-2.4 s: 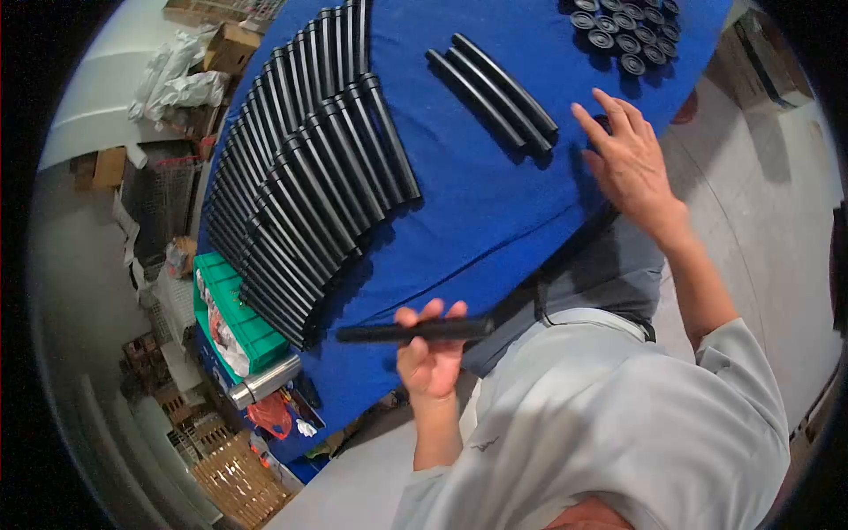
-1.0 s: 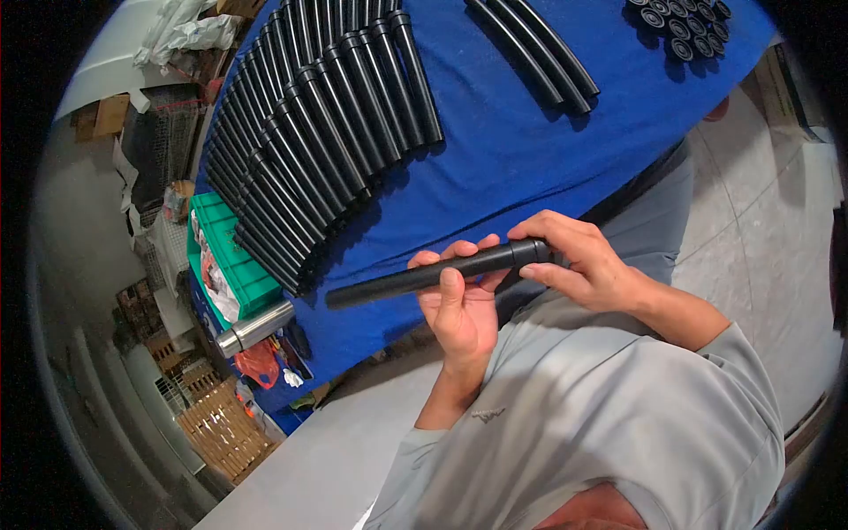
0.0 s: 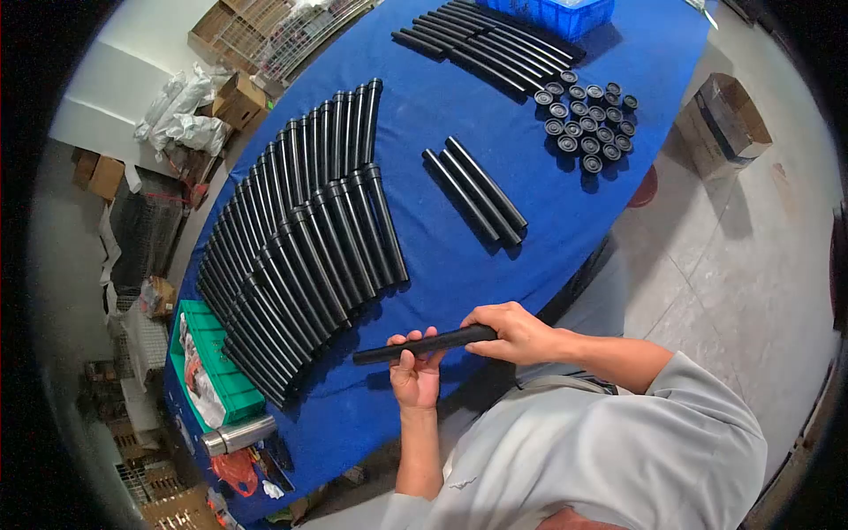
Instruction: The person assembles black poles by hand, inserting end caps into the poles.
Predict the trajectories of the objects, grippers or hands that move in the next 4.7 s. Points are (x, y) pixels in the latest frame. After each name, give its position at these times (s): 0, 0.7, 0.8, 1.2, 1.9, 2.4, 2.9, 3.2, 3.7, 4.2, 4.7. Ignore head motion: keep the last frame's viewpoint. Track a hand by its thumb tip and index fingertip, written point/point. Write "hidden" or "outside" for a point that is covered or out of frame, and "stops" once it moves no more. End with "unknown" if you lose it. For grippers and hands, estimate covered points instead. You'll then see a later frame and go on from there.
left hand: (404, 357)/(398, 337) (413, 359)/(407, 341) (415, 360)/(407, 342) (417, 357)/(412, 339) (421, 356)/(415, 339) (420, 360)/(413, 344) (419, 358)/(415, 340) stops

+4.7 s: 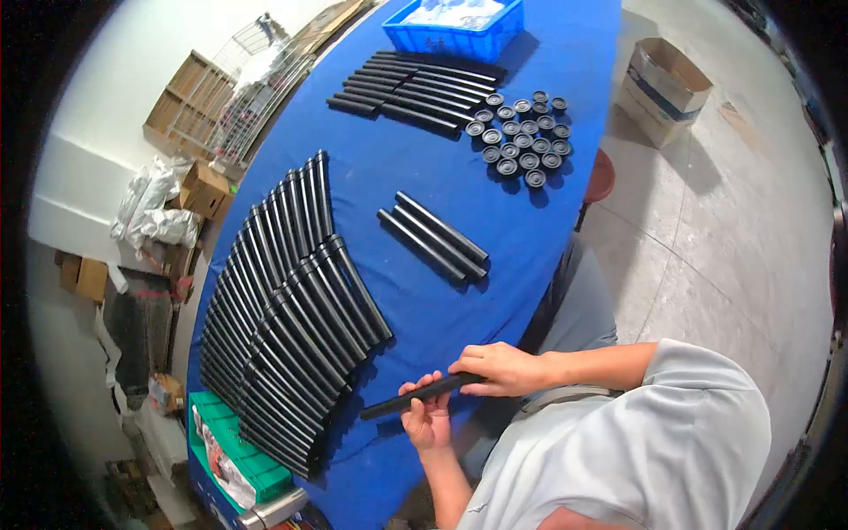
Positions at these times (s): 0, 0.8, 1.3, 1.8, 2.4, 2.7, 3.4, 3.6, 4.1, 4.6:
black pole: (421, 394) (422, 392) (423, 390) (426, 389) (426, 390) (430, 389) (435, 380) (445, 384) (449, 384) (406, 371)
round black end cap: (474, 378) (474, 371) (473, 367) (476, 365) (478, 363) (482, 362) (483, 341) (472, 331) (450, 343) (390, 327)
left hand: (416, 402)/(411, 386) (412, 401)/(409, 384) (412, 401)/(410, 384) (413, 401)/(410, 385) (413, 403)/(409, 387) (415, 404)/(411, 388) (393, 418)/(397, 396) (407, 433)/(409, 410) (460, 419)/(444, 388) (430, 407)/(400, 380)
right hand: (467, 393)/(456, 372) (466, 393)/(455, 371) (455, 380)/(448, 360) (466, 382)/(465, 370) (469, 385)/(463, 364) (476, 383)/(461, 360) (473, 356)/(472, 347) (466, 347)/(461, 330) (456, 359)/(442, 341) (405, 335)/(388, 312)

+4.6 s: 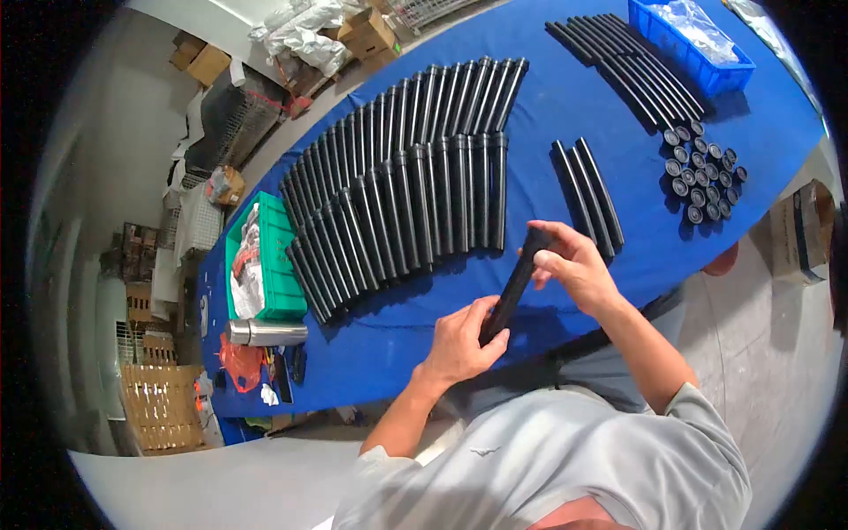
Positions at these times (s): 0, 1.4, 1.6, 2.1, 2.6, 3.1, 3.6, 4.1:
black pole: (514, 286) (439, 94) (438, 97) (428, 102) (428, 102) (426, 102) (429, 101) (435, 91)
round black end cap: (539, 240) (449, 62) (450, 63) (435, 67) (435, 67) (433, 67) (436, 68) (445, 60)
left hand: (504, 332)/(499, 291) (446, 104)/(435, 84) (448, 103)/(434, 85) (443, 113)/(430, 92) (392, 67)/(383, 66) (437, 110)/(426, 104) (440, 111)/(431, 94) (442, 112)/(439, 86)
right hand: (537, 255)/(529, 227) (544, 255)/(546, 245) stops

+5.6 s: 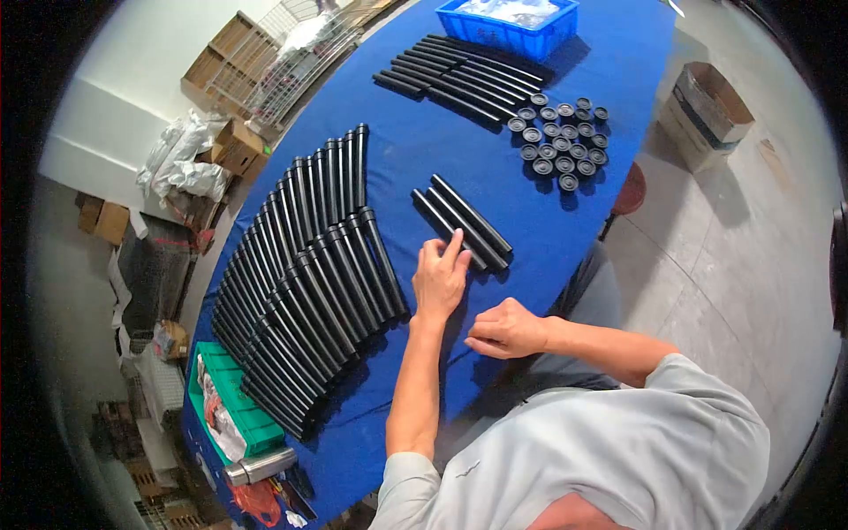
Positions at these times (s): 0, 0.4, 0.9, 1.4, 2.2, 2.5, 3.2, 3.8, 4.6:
black pole: (449, 228) (438, 257) (436, 341) (422, 360) (479, 424) (474, 430) (447, 400) (459, 402) (445, 400)
round black end cap: (568, 183) (568, 183) (566, 183) (537, 250) stops
left hand: (468, 253)/(459, 234) (458, 271)/(434, 246) (453, 376)/(441, 345) (425, 384)/(407, 359) (472, 431)/(487, 423) (461, 434)/(483, 426) (424, 406)/(445, 400) (462, 417)/(454, 400) (426, 413)/(435, 395)
right hand: (472, 347)/(482, 339) (571, 195)/(568, 167) (573, 191)/(563, 175) (547, 262)/(539, 215) (487, 425)/(468, 412) (485, 422)/(474, 414) (474, 405)/(461, 384) (477, 394)/(464, 376) (471, 398)/(456, 378)

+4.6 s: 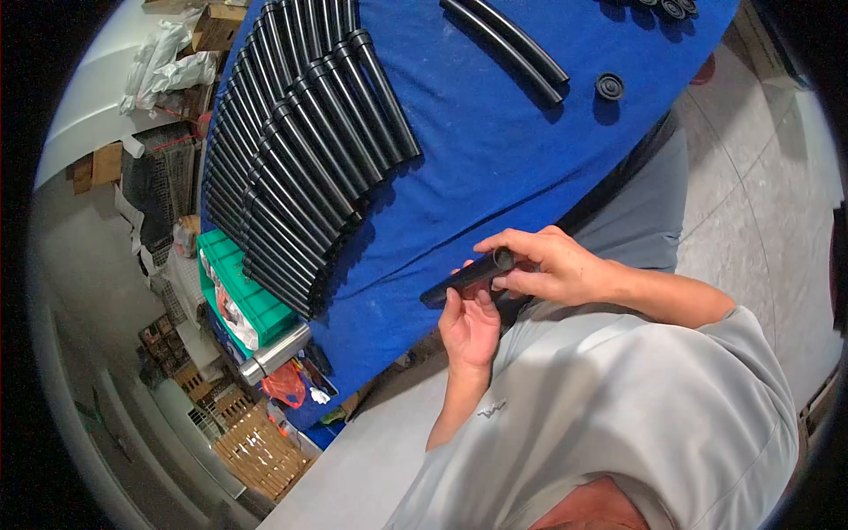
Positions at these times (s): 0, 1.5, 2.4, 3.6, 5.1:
black pole: (468, 277) (433, 280) (433, 270) (436, 240) (438, 247)
round black end cap: (608, 87) (515, 250) (514, 244) (504, 209) (504, 217)
left hand: (443, 291)/(455, 267) (456, 276)/(433, 257) (459, 263)/(443, 246) (429, 257)/(413, 237) (427, 264)/(417, 243)
right hand: (502, 285)/(483, 255) (512, 271)/(495, 237) (511, 262)/(498, 234) (489, 229)/(491, 211) (486, 245)/(483, 217)

